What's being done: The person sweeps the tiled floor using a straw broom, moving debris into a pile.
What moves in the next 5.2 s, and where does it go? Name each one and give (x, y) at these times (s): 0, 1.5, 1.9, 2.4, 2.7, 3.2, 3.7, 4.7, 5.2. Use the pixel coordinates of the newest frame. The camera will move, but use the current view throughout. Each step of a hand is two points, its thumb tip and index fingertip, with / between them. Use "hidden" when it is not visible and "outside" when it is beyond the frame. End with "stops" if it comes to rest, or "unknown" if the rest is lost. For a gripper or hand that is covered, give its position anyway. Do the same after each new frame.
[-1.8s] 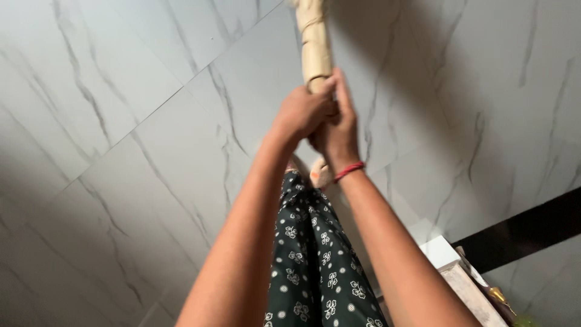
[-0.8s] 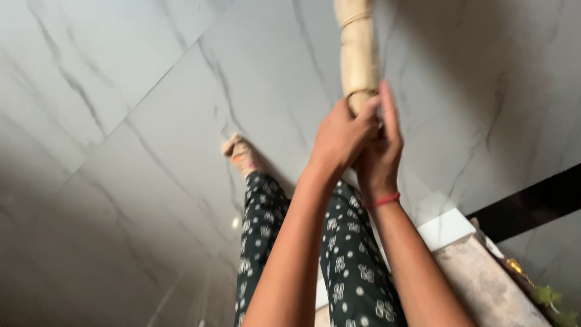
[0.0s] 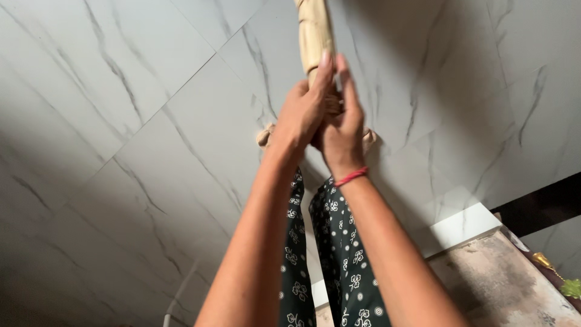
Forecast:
straw broom: (312, 18) (319, 66) (268, 49) (324, 101) (228, 74) (307, 41) (256, 3) outside outside
left hand: (335, 74)/(335, 98) (320, 122)/(306, 143) (306, 94)/(306, 118) (317, 158)/(298, 172) (248, 136)/(250, 156) (300, 105)/(291, 117) (280, 71)/(286, 98) outside/(325, 36) outside/(392, 35)
right hand: (318, 105)/(341, 60) (307, 124)/(295, 125) (283, 120)/(301, 79) (284, 169)/(306, 152) (233, 158)/(258, 127) (259, 126)/(302, 100) (268, 99)/(292, 58) (304, 39)/(330, 2) outside

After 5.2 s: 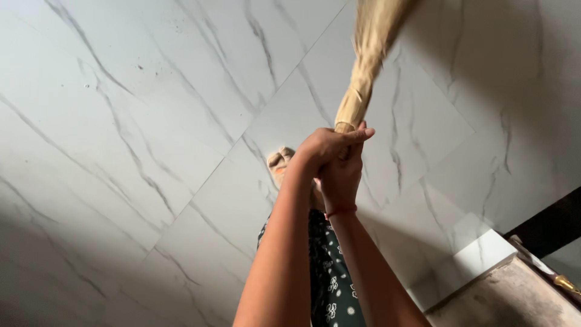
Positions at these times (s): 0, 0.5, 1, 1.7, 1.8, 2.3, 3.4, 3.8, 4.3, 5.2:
straw broom: (367, 64) (239, 30) outside outside outside outside outside outside outside outside
left hand: (368, 134)/(351, 147) (293, 86)/(284, 115) (420, 94)/(396, 102) (402, 37)/(381, 53) (431, 39)/(408, 52) (402, 40)/(387, 63) outside outside outside outside
right hand: (327, 145)/(358, 124) (264, 116)/(281, 81) (375, 89)/(404, 72) (374, 64)/(372, 43) (398, 55)/(402, 33) (369, 56)/(369, 67) outside outside outside outside

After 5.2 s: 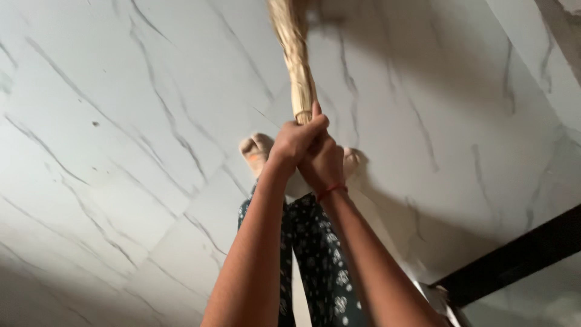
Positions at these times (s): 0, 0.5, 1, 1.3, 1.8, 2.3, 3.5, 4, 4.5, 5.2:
straw broom: (295, 51) (427, 82) (346, 73) (377, 81) (388, 124) (359, 70) (293, 55) (137, 53) (250, 30) outside
left hand: (325, 124)/(321, 136) (405, 168)/(386, 165) (378, 146)/(362, 155) (374, 171)/(358, 165) (386, 182)/(366, 183) (386, 152)/(365, 159) (305, 144)/(291, 145) (216, 107)/(226, 118) (283, 111)/(273, 123) (295, 70)/(281, 84)
right hand: (296, 136)/(316, 114) (367, 174)/(399, 157) (351, 161)/(367, 137) (339, 183)/(374, 155) (354, 180)/(363, 175) (356, 167)/(380, 134) (272, 153)/(288, 131) (207, 142)/(217, 118) (247, 124)/(270, 91) (263, 99)/(290, 59)

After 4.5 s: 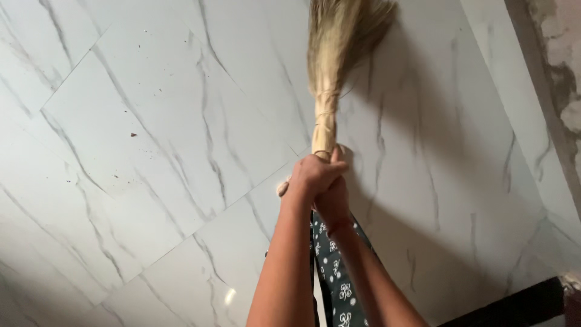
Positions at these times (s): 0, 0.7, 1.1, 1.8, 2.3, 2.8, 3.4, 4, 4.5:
straw broom: (327, 93) (356, 48) (312, 30) (401, 107) (424, 108) (379, 50) (416, 72) (344, 7) (373, 19)
left hand: (342, 166)/(324, 171) (369, 140)/(346, 143) (365, 109)/(342, 126) (372, 201)/(353, 196) (412, 160)/(392, 161) (410, 134)/(388, 138) (401, 141)/(378, 145) (355, 118)/(346, 119) (381, 93)/(362, 111)
right hand: (308, 172)/(332, 145) (330, 154)/(358, 125) (333, 131)/(350, 98) (336, 195)/(374, 181) (396, 159)/(406, 157) (387, 149)/(406, 114) (355, 143)/(368, 138) (320, 127)/(340, 116) (346, 94)/(351, 106)

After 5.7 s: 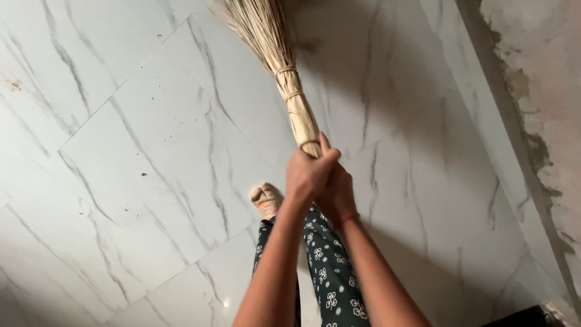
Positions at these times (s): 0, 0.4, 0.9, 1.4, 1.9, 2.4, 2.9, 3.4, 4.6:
straw broom: (285, 73) (356, 110) (234, 101) (285, 103) (177, 96) (247, 109) (192, 80) (190, 90) (148, 103)
left hand: (336, 153)/(321, 163) (351, 167)/(328, 178) (273, 151)/(272, 178) (301, 168)/(289, 186) (246, 150)/(253, 171) (258, 168)/(258, 189) (233, 149)/(245, 167) (216, 144)/(226, 164) (199, 147)/(221, 175)
right hand: (303, 167)/(325, 132) (308, 188)/(338, 166) (253, 180)/(270, 145) (268, 183)/(295, 159) (229, 179)/(238, 142) (239, 193)/(265, 163) (227, 180)/(241, 147) (202, 173)/(218, 136) (195, 182)/(202, 150)

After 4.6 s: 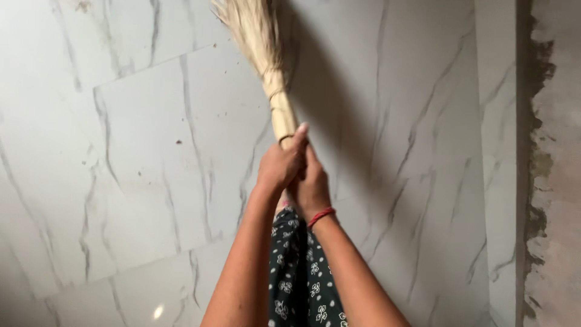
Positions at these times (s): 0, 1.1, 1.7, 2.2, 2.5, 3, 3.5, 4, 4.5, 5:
straw broom: (271, 76) (298, 120) (265, 162) (278, 140) (243, 154) (283, 131) (240, 122) (371, 130) (307, 87) (398, 116)
left hand: (305, 132)/(299, 166) (339, 197)/(325, 197) (293, 228)/(279, 235) (289, 225)/(276, 223) (269, 216)/(257, 221) (288, 223)/(272, 214) (287, 184)/(279, 188) (363, 202)/(341, 199) (345, 175)/(334, 179) (388, 185)/(369, 186)
right hand: (290, 164)/(302, 136) (311, 214)/(329, 181) (274, 241)/(289, 213) (261, 232)/(287, 203) (246, 230)/(262, 207) (251, 229)/(285, 203) (267, 204)/(277, 174) (330, 209)/(344, 196) (322, 186)/(324, 173) (349, 182)/(358, 178)

